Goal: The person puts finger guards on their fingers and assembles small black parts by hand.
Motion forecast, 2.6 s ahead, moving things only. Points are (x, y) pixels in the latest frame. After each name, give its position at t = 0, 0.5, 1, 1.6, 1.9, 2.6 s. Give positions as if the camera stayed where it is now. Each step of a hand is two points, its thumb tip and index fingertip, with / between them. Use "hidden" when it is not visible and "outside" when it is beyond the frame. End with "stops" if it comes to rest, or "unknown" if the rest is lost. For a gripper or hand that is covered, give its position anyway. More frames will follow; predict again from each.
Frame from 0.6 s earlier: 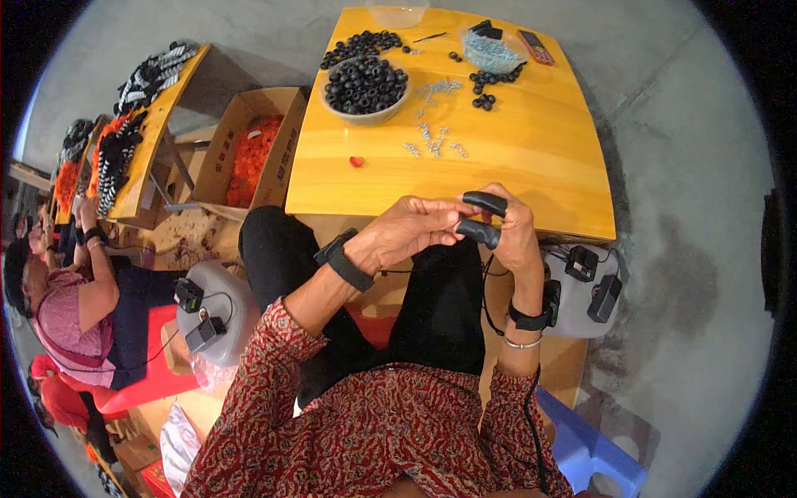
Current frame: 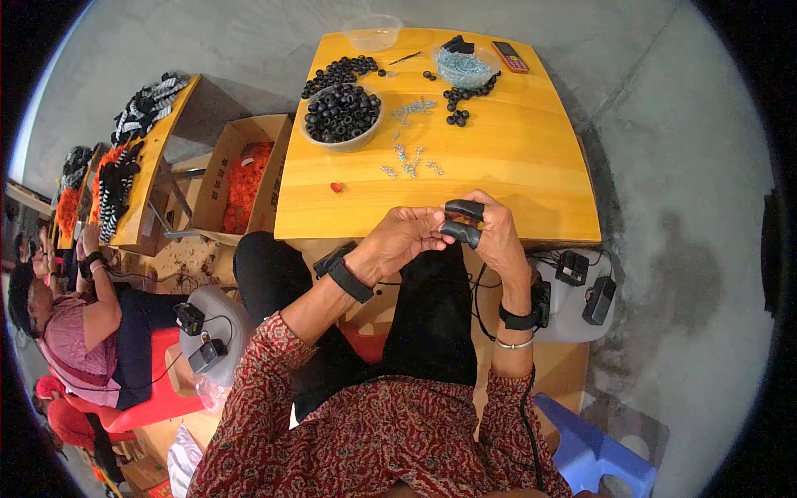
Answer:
bunch of small black rings: (457, 118) (457, 118) (459, 111) (460, 104) (461, 101) (470, 93)
small black ring part: (446, 219) (469, 208) (466, 122) hidden hidden hidden
left hand: (440, 213)/(454, 219) (463, 197)/(467, 201) (476, 134)/(463, 119) (474, 115)/(461, 92) (472, 130)/(464, 107) (486, 118)/(476, 98)
right hand: (448, 226)/(451, 212) (471, 215)/(473, 198) (505, 187)/(509, 178) stops

